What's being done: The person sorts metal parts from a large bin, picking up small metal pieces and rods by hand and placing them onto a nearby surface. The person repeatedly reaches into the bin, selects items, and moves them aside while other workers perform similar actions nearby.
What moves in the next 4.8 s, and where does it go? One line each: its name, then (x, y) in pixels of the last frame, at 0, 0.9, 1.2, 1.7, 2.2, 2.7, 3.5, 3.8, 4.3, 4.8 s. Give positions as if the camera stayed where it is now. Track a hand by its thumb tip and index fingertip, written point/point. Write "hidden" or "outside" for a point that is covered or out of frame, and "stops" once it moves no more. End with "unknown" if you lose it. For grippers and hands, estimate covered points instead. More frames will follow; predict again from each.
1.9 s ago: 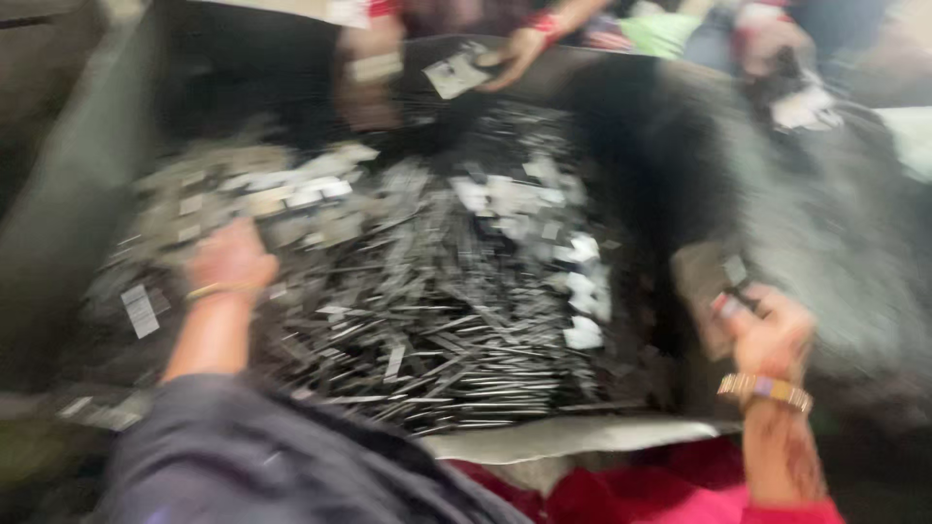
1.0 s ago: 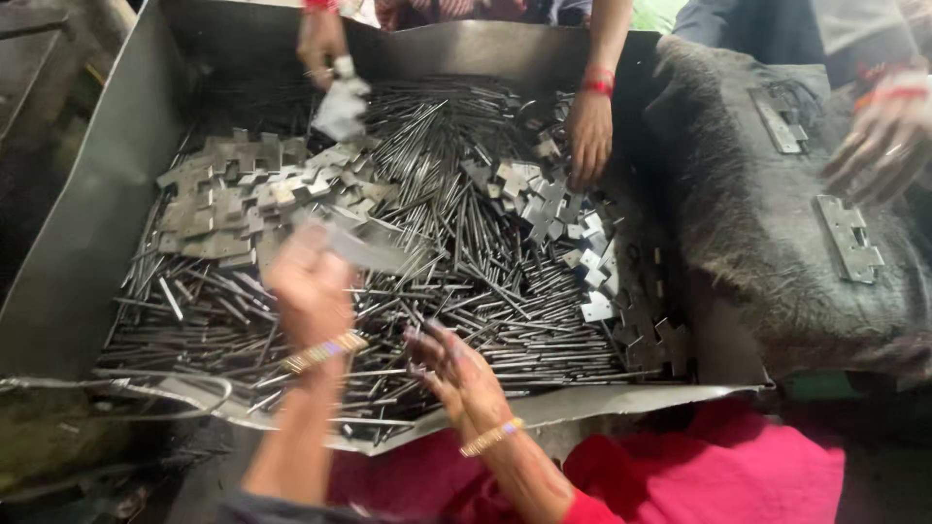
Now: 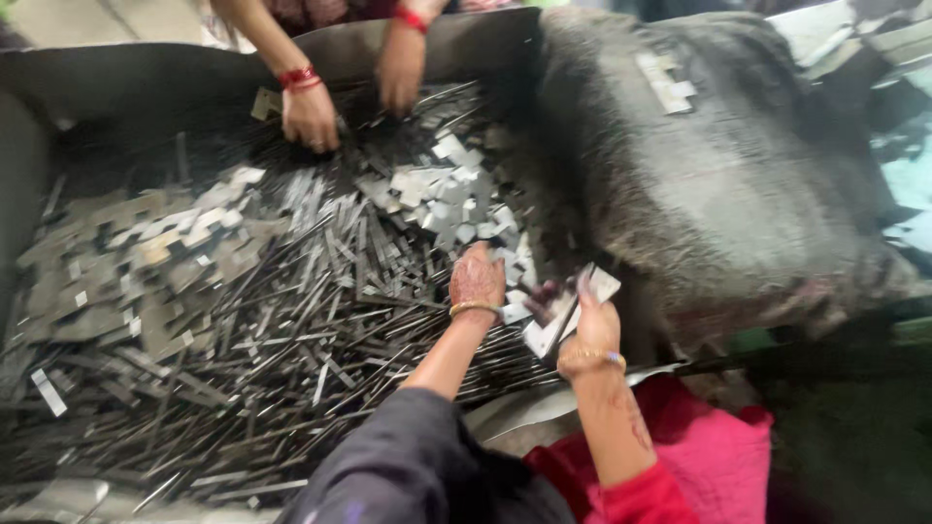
notched steel hinge leaf: (571, 310) (464, 359) (516, 350) (493, 350) (494, 344) (489, 329) (379, 401) (468, 357) (720, 166) hidden
steel hinge pin: (559, 329) (519, 347) (506, 352) (488, 349) (484, 349) (481, 328) hidden hidden hidden hidden
notched steel hinge leaf: hidden hidden (409, 335) (418, 323) (383, 280) (441, 307) (354, 432) (463, 359) (720, 166) hidden
left hand: (495, 259)/(484, 251) (411, 309)/(404, 312) (391, 341)/(369, 335) (413, 360)/(378, 319) (372, 279)/(354, 254) (422, 281)/(417, 257) (339, 421)/(348, 391) (173, 352)/(171, 351) (220, 318)/(190, 342) (237, 313)/(186, 318)
right hand: (578, 277)/(564, 279) (464, 333)/(458, 329) (521, 326)/(507, 321) (497, 338)/(491, 329) (499, 315)/(482, 311) (508, 289)/(476, 297) (411, 409)/(402, 385) (489, 361)/(486, 353) (710, 192)/(779, 167) (390, 403)/(394, 357)

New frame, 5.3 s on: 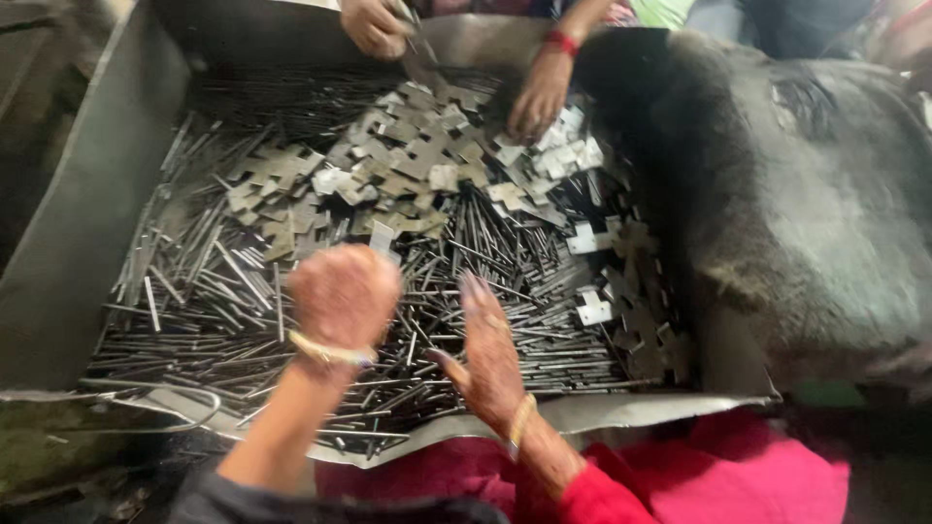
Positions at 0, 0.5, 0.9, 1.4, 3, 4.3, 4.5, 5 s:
notched steel hinge leaf: (382, 242) (470, 277) (686, 308) (639, 338) (810, 201) hidden hidden hidden
bent two-pronged wire rake: (153, 412) (153, 412) (153, 412) (153, 412) (153, 412) (560, 290) (554, 209) (360, 246)
left hand: (373, 255)/(364, 277) (459, 260)/(453, 262) (591, 306)/(604, 284) (576, 326)/(566, 318) (552, 368)/(540, 358) (424, 402)/(448, 395) (299, 353)/(272, 343) (216, 323)/(119, 333)
right hand: (445, 349)/(469, 289) (494, 282)/(494, 283) (689, 287)/(667, 281) (613, 323)/(603, 309) unknown

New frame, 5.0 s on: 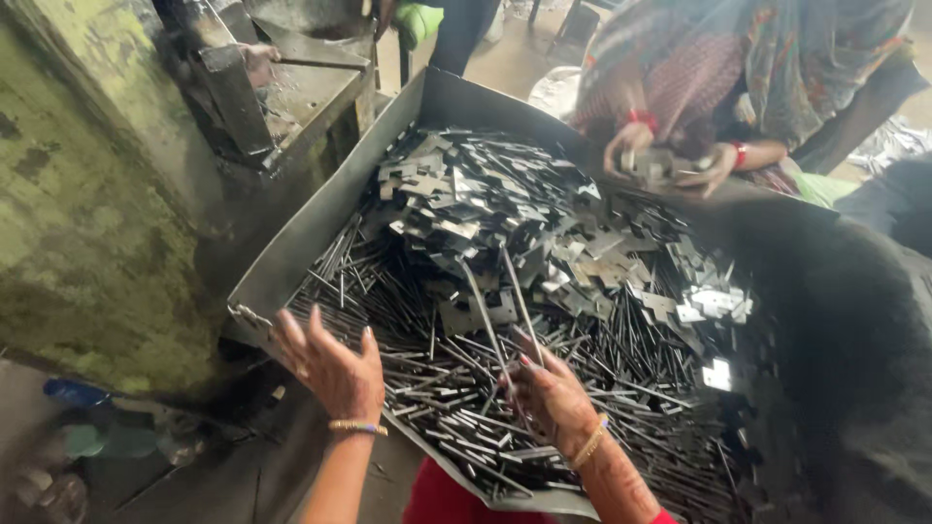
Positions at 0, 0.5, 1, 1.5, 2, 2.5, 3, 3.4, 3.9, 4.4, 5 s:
bent two-pronged wire rake: (502, 313) (513, 155) (530, 193) (538, 233) (465, 189) (480, 337) (486, 253) (484, 266) (516, 348) (609, 387) (419, 482)
left hand: (370, 328)/(310, 305) (378, 330)/(310, 307) (375, 327)/(315, 307) (365, 328)/(314, 310) (366, 321)/(315, 304) (348, 319)/(311, 305) (343, 320)/(312, 306) (341, 318)/(309, 303) (340, 316)/(309, 302) (360, 316)/(327, 291) (373, 495)/(411, 472)
right hand: (524, 352)/(515, 327) (530, 185)/(531, 182) (540, 244)/(545, 226) (578, 301)/(571, 258) (494, 212)/(499, 212) (553, 385)/(539, 338) (515, 287)/(522, 276) (501, 307)/(500, 306) (552, 423)/(554, 422) (562, 472)/(578, 453) outside

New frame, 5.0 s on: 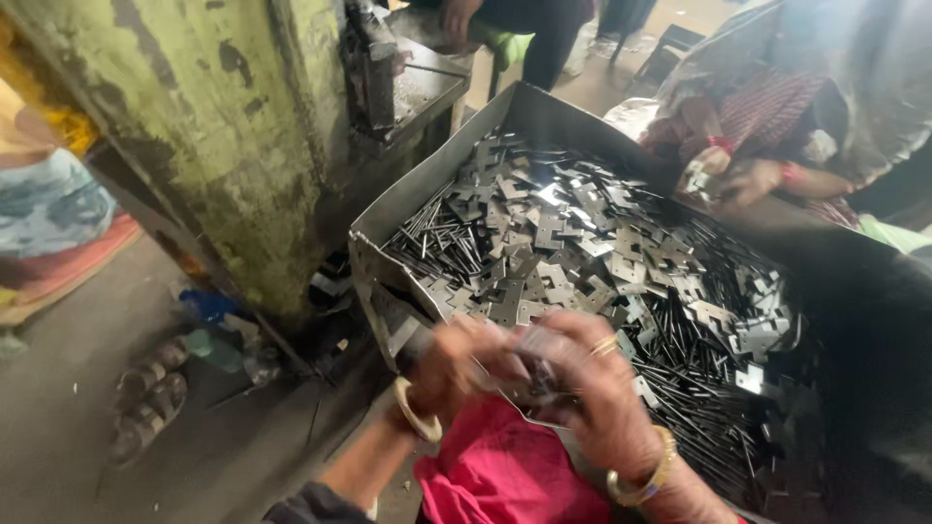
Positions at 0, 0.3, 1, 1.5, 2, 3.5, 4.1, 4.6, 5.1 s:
bent two-pronged wire rake: (502, 357) (409, 223) (397, 257) hidden hidden hidden hidden hidden hidden
left hand: (478, 342)/(499, 345) (427, 228)/(416, 223) (433, 287)/(387, 245) (625, 339)/(610, 304) (720, 426)/(710, 415) (778, 432)/(756, 417) (754, 409)/(757, 404) (766, 516)/(760, 492) (698, 443)/(691, 432)
right hand: (541, 411)/(538, 375) (634, 443)/(618, 411) outside outside outside outside outside outside outside

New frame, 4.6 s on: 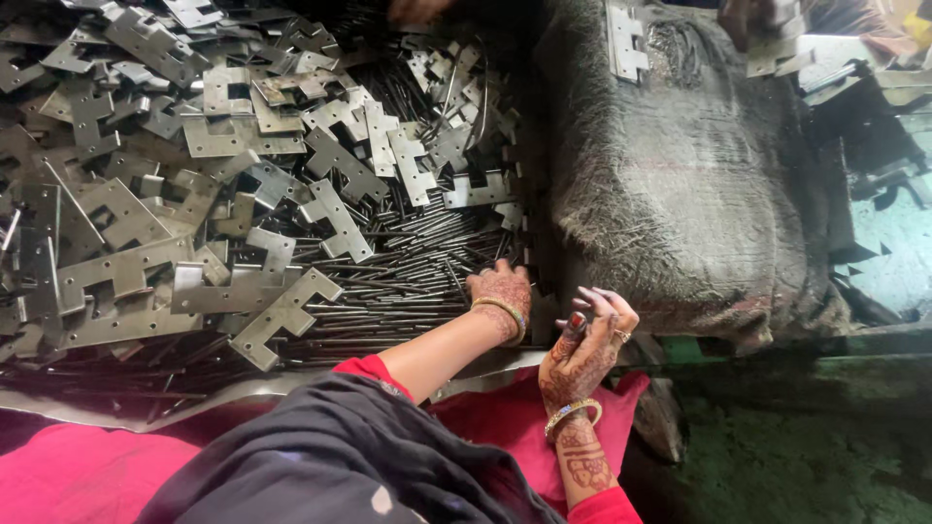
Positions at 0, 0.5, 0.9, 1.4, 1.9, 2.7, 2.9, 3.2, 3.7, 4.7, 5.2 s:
notched steel hinge leaf: hidden hidden hidden hidden hidden (429, 323) (431, 252) (429, 274) (561, 298) (366, 298) (572, 203)
notched steel hinge leaf: hidden hidden hidden hidden hidden hidden hidden hidden hidden (344, 331) (572, 206)
left hand: (517, 298)/(512, 277) (428, 273)/(425, 262) (500, 192)/(499, 168) (491, 218)/(491, 202) (336, 278)/(338, 272) (365, 303)/(360, 306) (352, 297)/(345, 293) (371, 258)/(366, 256) (482, 252)/(485, 235) (362, 319)/(346, 290) (213, 250)/(206, 243)
right hand: (581, 311)/(583, 287) (568, 307)/(578, 287) (562, 300)/(569, 286) (559, 302)/(567, 289) (557, 285)/(562, 278) (436, 278)/(423, 255) (452, 252)/(442, 238) (459, 259)/(453, 259) (564, 273)/(558, 263) (399, 271)/(386, 256) (585, 229)/(587, 221)

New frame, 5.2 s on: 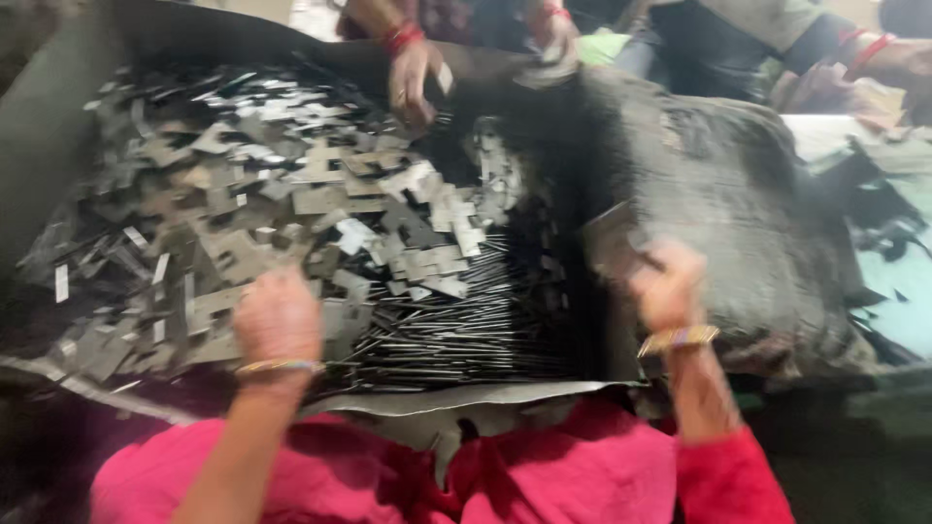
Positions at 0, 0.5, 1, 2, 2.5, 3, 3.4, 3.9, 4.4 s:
notched steel hinge leaf: (615, 245) (725, 248) hidden hidden hidden hidden hidden hidden hidden
notched steel hinge leaf: (615, 247) (729, 251) hidden hidden hidden hidden hidden hidden hidden
notched steel hinge leaf: hidden (451, 311) (529, 294) (475, 355) (430, 344) (694, 217) (698, 212) (702, 234) (702, 234)
left hand: (316, 289)/(311, 284) (402, 313)/(407, 311) (426, 296)/(416, 285) (485, 323)/(477, 295) (424, 352)/(423, 332) (295, 289)/(282, 282) (285, 280)/(274, 252) (307, 285)/(295, 264) (421, 345)/(402, 328)
right hand: (626, 271)/(628, 265) (504, 299)/(491, 291) (542, 296)/(544, 290) (505, 311)/(469, 308) (468, 323)/(477, 285) (690, 231)/(706, 222) (647, 223)/(687, 206) (355, 378)/(337, 371) (513, 249)/(508, 242)

